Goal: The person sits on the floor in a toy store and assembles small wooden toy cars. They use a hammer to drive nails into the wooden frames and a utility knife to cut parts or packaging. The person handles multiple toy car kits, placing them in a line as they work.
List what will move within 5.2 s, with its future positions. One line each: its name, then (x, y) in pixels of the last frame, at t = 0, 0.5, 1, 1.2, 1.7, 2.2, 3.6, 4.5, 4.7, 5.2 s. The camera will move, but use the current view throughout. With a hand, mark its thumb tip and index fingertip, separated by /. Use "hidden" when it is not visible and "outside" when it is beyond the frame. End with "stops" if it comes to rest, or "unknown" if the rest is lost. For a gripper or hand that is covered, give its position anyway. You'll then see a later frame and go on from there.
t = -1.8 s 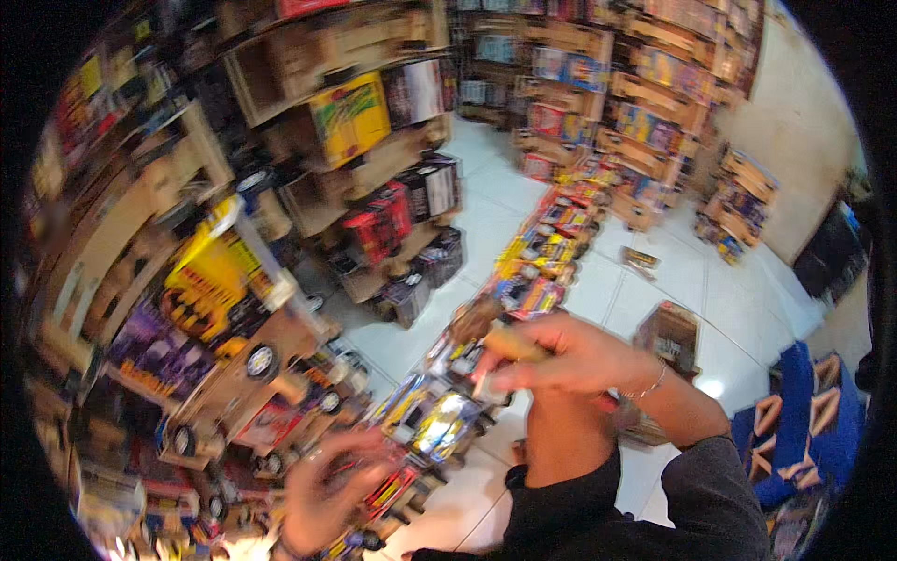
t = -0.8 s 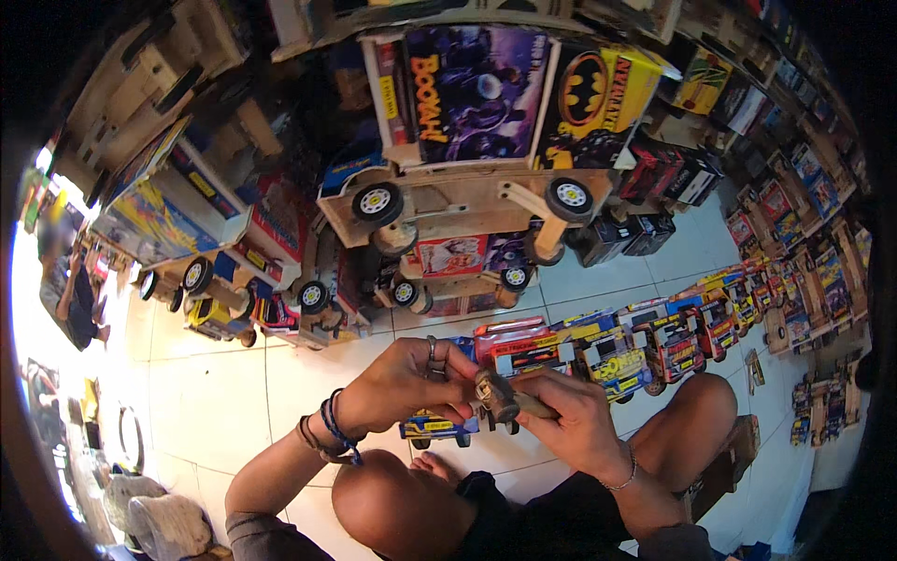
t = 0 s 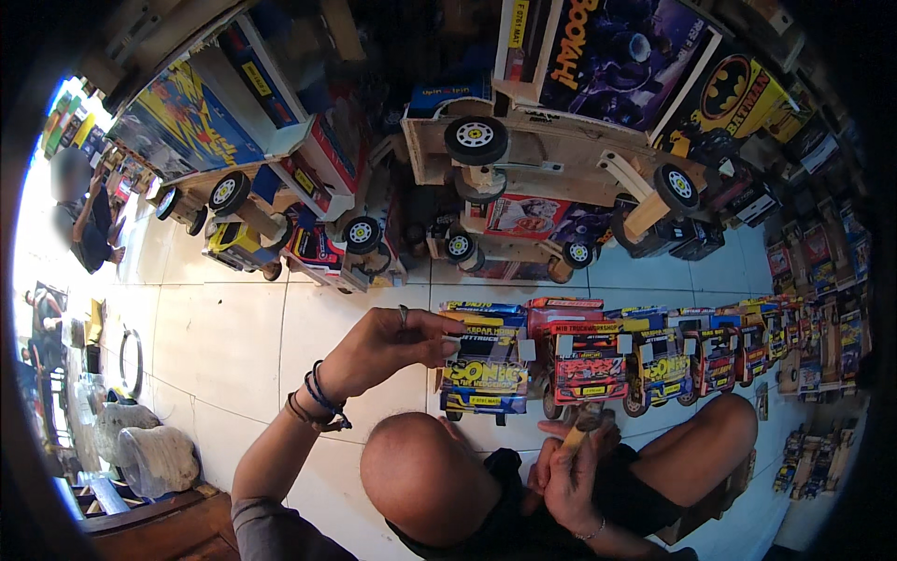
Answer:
wooden-handled hammer: (576, 436) (560, 461) (549, 466) (563, 447) (584, 409) (577, 398) (523, 383) (747, 356) (766, 360) (782, 434)
left hand: (445, 347)/(456, 330) (445, 350)/(449, 341) (446, 350)/(449, 340) (445, 347)/(448, 337) (448, 346)/(451, 336) (449, 349)/(446, 340) (448, 349)/(451, 336) (442, 344)/(445, 332) (433, 336)/(440, 330) (418, 338)/(422, 314)
right hand: (556, 448)/(538, 427) (513, 510)/(513, 492) (536, 510)/(546, 474) (555, 488)/(565, 450) (588, 457)/(592, 421) (591, 446)/(596, 405) (580, 437)/(553, 390) (735, 419)/(752, 382) (755, 421)/(775, 386) (770, 442)/(758, 432)

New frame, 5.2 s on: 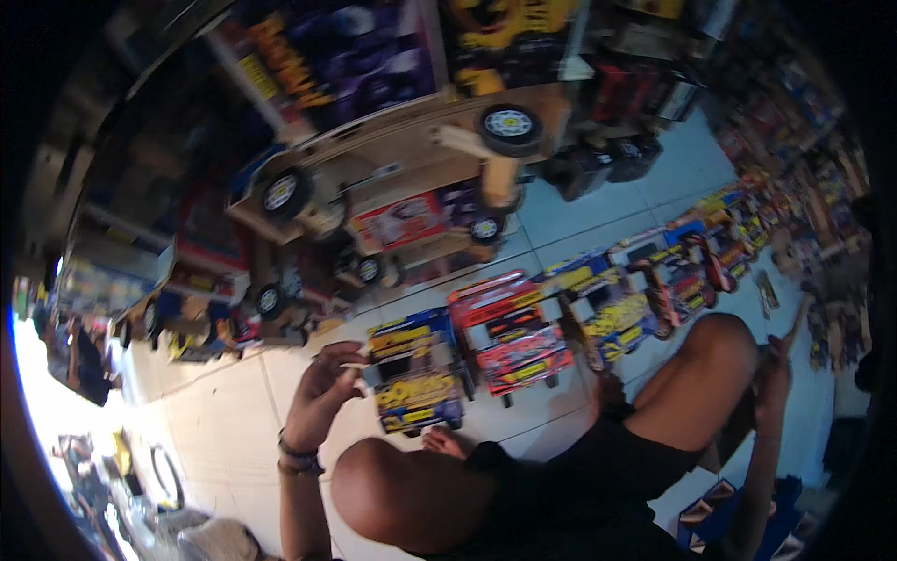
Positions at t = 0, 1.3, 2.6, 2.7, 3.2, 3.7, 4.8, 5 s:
wooden-handled hammer: (795, 325) (741, 396) hidden hidden hidden hidden hidden hidden
metal staple gun with yellow grip: (767, 292) (767, 292) (761, 291) (763, 293) (799, 292) (752, 260) (407, 421) (404, 420)
left hand: (352, 373)/(354, 347) (673, 382)/(654, 365) (711, 264)/(685, 277) (713, 264)/(685, 278) (734, 421)/(674, 354) (344, 382)/(343, 357) (436, 430)/(385, 342) (438, 433)/(389, 344)
right hand: (784, 338)/(767, 332) (763, 381)/(768, 394) (746, 317)/(753, 304) (748, 314)/(753, 307) (797, 281)/(792, 286) (765, 260)/(729, 266) (433, 365)/(478, 416) (437, 364)/(484, 416)

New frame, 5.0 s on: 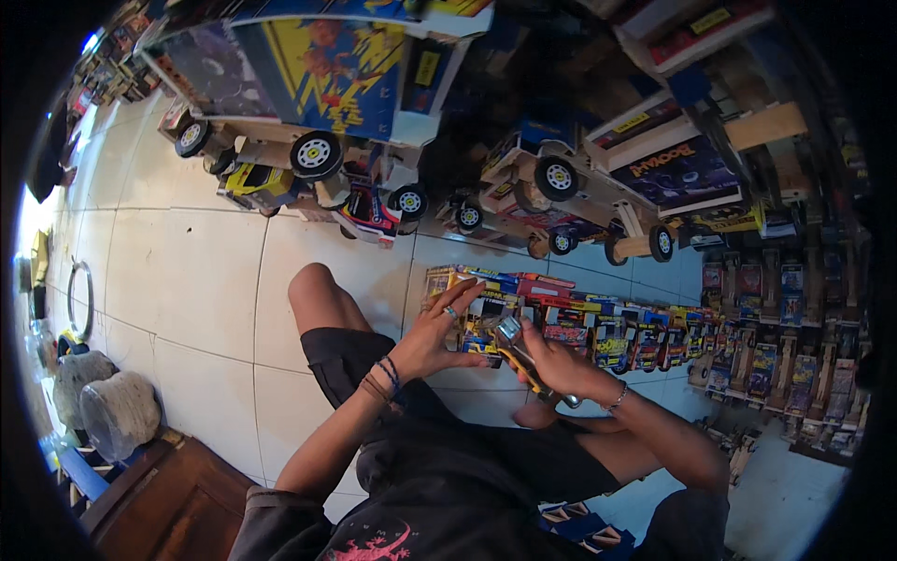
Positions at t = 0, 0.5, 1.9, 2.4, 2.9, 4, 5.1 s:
metal staple gun with yellow grip: (521, 353) (503, 344) (487, 334) (520, 342) (516, 366) (463, 325) (455, 318)
left hand: (484, 365)/(481, 285) (489, 360)/(489, 287) (487, 361)/(486, 290) (485, 361)/(483, 285) (491, 412)/(470, 349) (476, 356)/(461, 327) (484, 357)/(447, 323)
right hand: (525, 320)/(516, 364) (531, 310)/(522, 360) (530, 314)/(523, 363) (555, 326)/(518, 348) (519, 371)/(480, 362) (491, 357)/(529, 313) (488, 353)/(521, 310)

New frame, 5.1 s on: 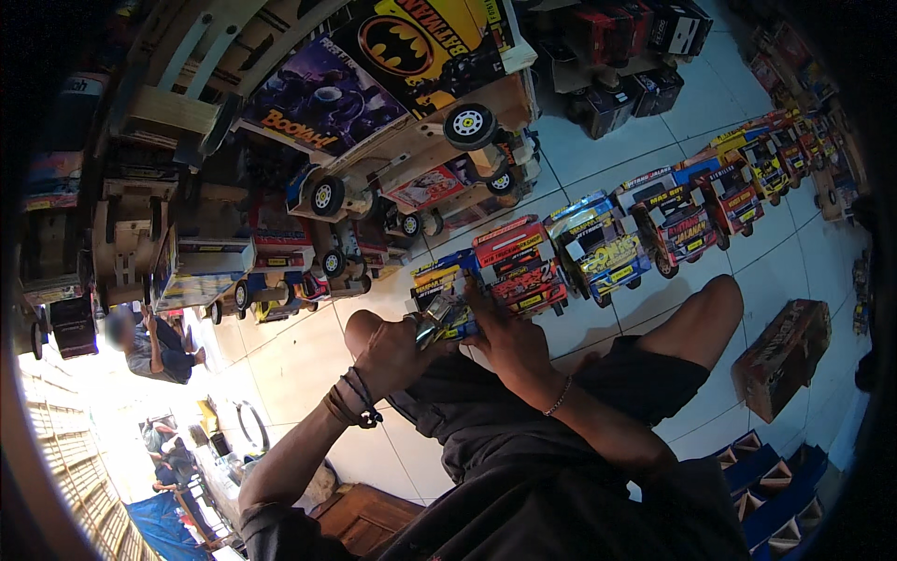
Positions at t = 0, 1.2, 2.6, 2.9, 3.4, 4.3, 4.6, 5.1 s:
metal staple gun with yellow grip: (436, 321) (442, 318) (512, 276) (505, 279) stops
left hand: (453, 348)/(418, 331) (456, 337)/(420, 333) (519, 296)/(492, 294) (521, 297)/(499, 283) (514, 294)/(479, 289) (511, 298)/(494, 284) stops
right hand: (476, 339)/(472, 286) (470, 340)/(473, 284) (551, 300)/(544, 236) (544, 303)/(538, 233) (537, 306)/(532, 236) (539, 304)/(534, 241) stops

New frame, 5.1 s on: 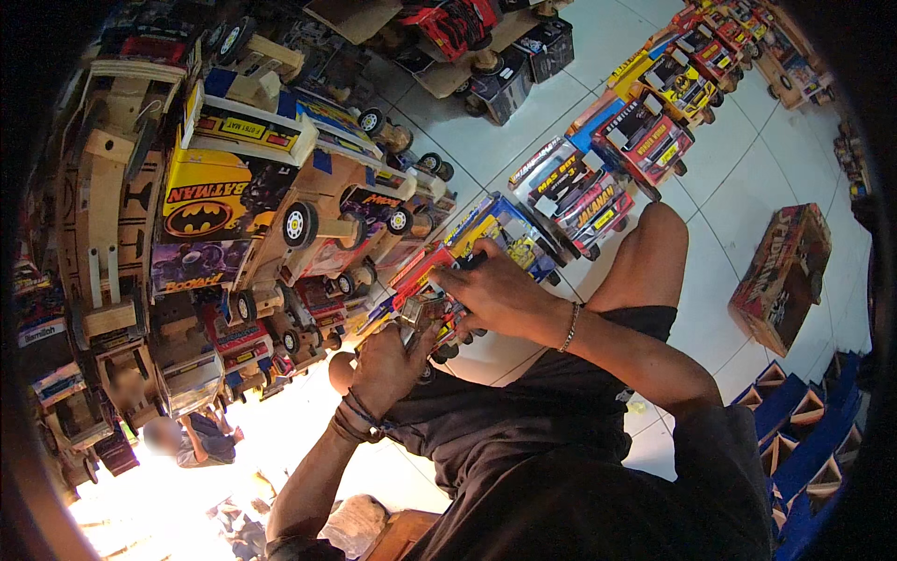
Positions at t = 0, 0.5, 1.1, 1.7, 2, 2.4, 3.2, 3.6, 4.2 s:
metal staple gun with yellow grip: (421, 320) (422, 316) (414, 320) (409, 353) (416, 386) (433, 417) (368, 402) (335, 417) (335, 426)
left hand: (429, 331)/(414, 322) (433, 327)/(417, 320) (425, 333)/(412, 329) (409, 370)/(417, 367) (416, 399)/(421, 366) (390, 409)/(427, 404) (314, 423)/(356, 388) (273, 448)/(312, 429) (280, 428)/(349, 378)
right hand: (461, 330)/(440, 273) (462, 329)/(434, 274) (471, 319)/(442, 262) (476, 335)/(455, 282) (470, 358)/(457, 317) (484, 442)/(482, 443) (504, 414)/(499, 420) (530, 440)/(522, 443) (423, 520)/(414, 505)

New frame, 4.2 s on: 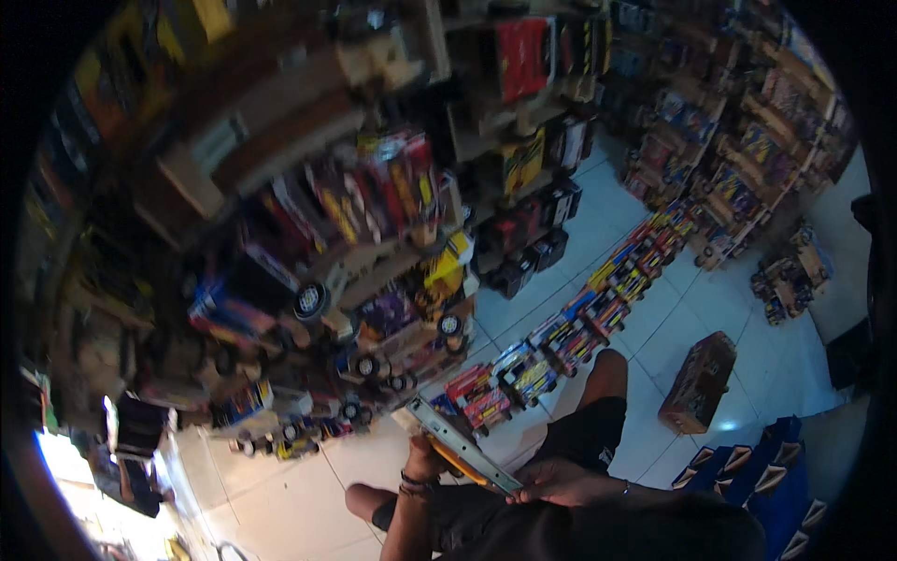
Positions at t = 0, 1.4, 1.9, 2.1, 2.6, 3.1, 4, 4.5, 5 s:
metal staple gun with yellow grip: (451, 442) (595, 551) hidden hidden hidden hidden hidden hidden hidden
left hand: (400, 446)/(451, 420) (658, 401)/(649, 396) unknown

